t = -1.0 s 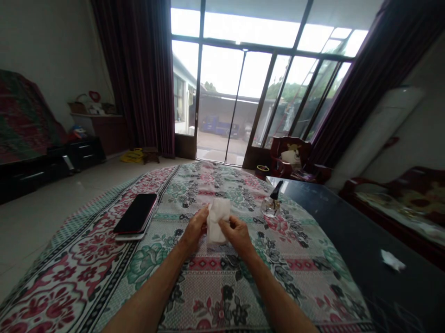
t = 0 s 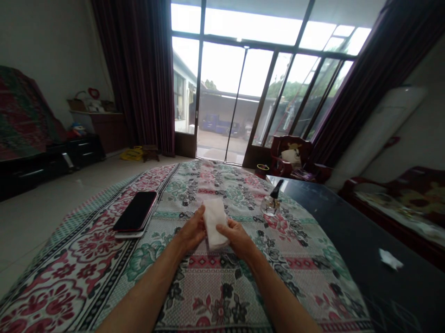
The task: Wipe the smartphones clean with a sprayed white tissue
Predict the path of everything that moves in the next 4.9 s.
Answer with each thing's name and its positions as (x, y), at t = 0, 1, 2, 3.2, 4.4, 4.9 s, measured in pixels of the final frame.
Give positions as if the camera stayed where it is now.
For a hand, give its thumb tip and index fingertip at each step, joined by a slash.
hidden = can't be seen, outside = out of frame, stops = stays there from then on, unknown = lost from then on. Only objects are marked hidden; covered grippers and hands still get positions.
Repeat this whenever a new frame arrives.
white tissue: (216, 223) (212, 234) (218, 223) (218, 221) (209, 213) (210, 210)
clear spray bottle with black nozzle: (271, 202) (271, 202) (271, 202) hidden (243, 230) (243, 238)
left hand: (206, 206)/(216, 211) (215, 218)/(219, 218) (218, 227)/(220, 219) (217, 224)/(220, 218) (209, 218)/(211, 203) (211, 215)/(211, 203)
right hand: (215, 227)/(211, 224) (223, 215)/(220, 222) (258, 209)/(255, 205) unknown

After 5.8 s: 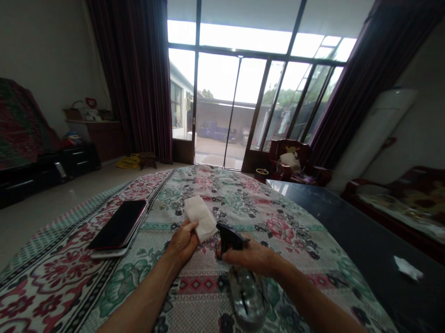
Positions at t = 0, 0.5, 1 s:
white tissue: (200, 217) (211, 225) (199, 217)
clear spray bottle with black nozzle: (245, 281) (243, 269) (245, 277)
left hand: (201, 222)/(201, 209) (211, 234)/(215, 218) (198, 221)/(197, 206)
right hand: (226, 259)/(220, 256) (228, 245)/(227, 245) (227, 257)/(226, 254)

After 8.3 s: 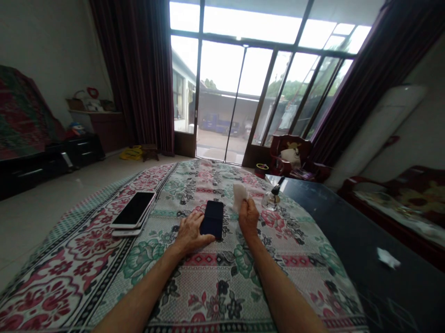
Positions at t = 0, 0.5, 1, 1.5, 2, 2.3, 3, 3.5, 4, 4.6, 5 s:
white tissue: (240, 196) (216, 193) (217, 203) (221, 220) (221, 221) (219, 208) (218, 217) (219, 228) (218, 233) (218, 219) (216, 190)
left hand: (213, 236)/(208, 217) (212, 236)/(208, 218) (213, 236)/(207, 216) (212, 235)/(209, 219) (209, 234)/(209, 218) (209, 234)/(208, 218) (209, 233)/(204, 215) (201, 231)/(209, 217) (194, 233)/(206, 216) (193, 233)/(206, 213) (200, 227)/(208, 215)
right hand: (245, 201)/(241, 199) (224, 200)/(217, 194) (213, 206)/(208, 202) (213, 226)/(208, 216) (213, 225)/(208, 216) (212, 211)/(207, 205) (210, 222)/(205, 214) (210, 235)/(203, 226) (210, 243)/(202, 232) (225, 219)/(217, 224) (219, 189)/(216, 189)

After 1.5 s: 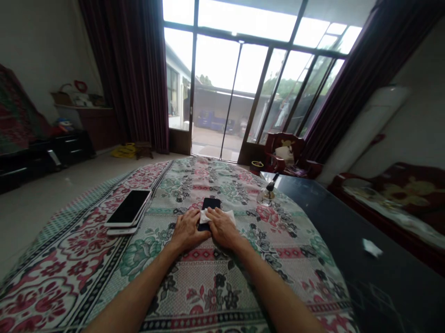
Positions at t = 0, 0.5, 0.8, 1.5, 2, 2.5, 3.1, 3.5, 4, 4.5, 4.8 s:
white tissue: (217, 216) (217, 217) (215, 205) (214, 214) (215, 224) (214, 230) (214, 216) (213, 187) (216, 201) (215, 210) (215, 215)
left hand: (208, 231)/(206, 215) (206, 230)/(205, 215) (206, 230)/(205, 215) (206, 229)/(200, 212) (198, 228)/(205, 214) (191, 230)/(203, 213) (190, 230)/(203, 210) (196, 224)/(205, 212) (204, 232)/(201, 214) stops
right hand: (210, 222)/(204, 213) (210, 221)/(205, 213) (208, 208)/(203, 202) (207, 218)/(201, 211) (207, 231)/(200, 223) (207, 239)/(199, 229) (221, 215)/(213, 220) (215, 187)/(212, 186) (209, 203)/(203, 200) (207, 214)/(201, 208) (206, 220)/(201, 213)

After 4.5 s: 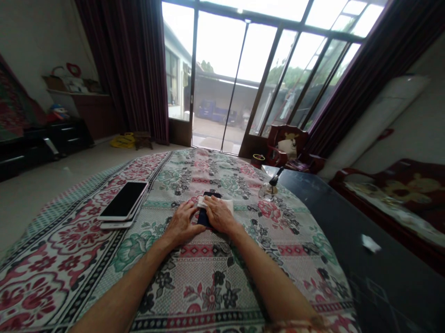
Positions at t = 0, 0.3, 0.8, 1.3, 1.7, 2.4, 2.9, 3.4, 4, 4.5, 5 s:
white tissue: (216, 204) (215, 209) (215, 212) (215, 213) (214, 216) (211, 225) (212, 183) (218, 187) (237, 200) (226, 199) (217, 204)
dark smartphone with red edge: (210, 210) (210, 207) (210, 205) (211, 206) (210, 205) (210, 208) (209, 210) (209, 209) (211, 207) (212, 206) (219, 199)
left hand: (202, 227)/(200, 211) (202, 226)/(198, 209) (201, 228)/(200, 208) (195, 226)/(205, 201) (194, 223)/(204, 204) unknown
right hand: (207, 208)/(201, 202) (206, 215)/(200, 207) (207, 219)/(199, 211) (207, 221)/(198, 215) (206, 225)/(196, 219) (207, 232)/(194, 234) (215, 185)/(211, 182) (222, 188)/(218, 187) (226, 198)/(223, 198) (217, 199)/(213, 202) (207, 206)/(200, 208)

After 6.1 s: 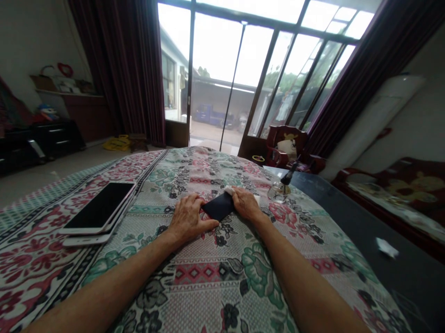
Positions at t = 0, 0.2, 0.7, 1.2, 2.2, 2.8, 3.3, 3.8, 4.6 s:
white tissue: (242, 194) (241, 197) (229, 200) (225, 200) (219, 200) (220, 201) (217, 214) (218, 214) (244, 211)
left hand: (216, 223)/(206, 203) (213, 220)/(206, 203) (208, 216)/(205, 202) (204, 214)/(204, 205) (197, 210)/(201, 209) (193, 214)/(201, 205) (189, 215)/(203, 200) (201, 224)/(207, 198) (202, 222)/(205, 201)
right hand: (233, 192)/(228, 190) (232, 194)/(227, 191) (219, 201)/(213, 200) (215, 198)/(213, 203) (208, 203)/(203, 203) (211, 206)/(204, 206) (212, 224)/(201, 221) (208, 223)/(199, 216) (232, 214)/(227, 207)

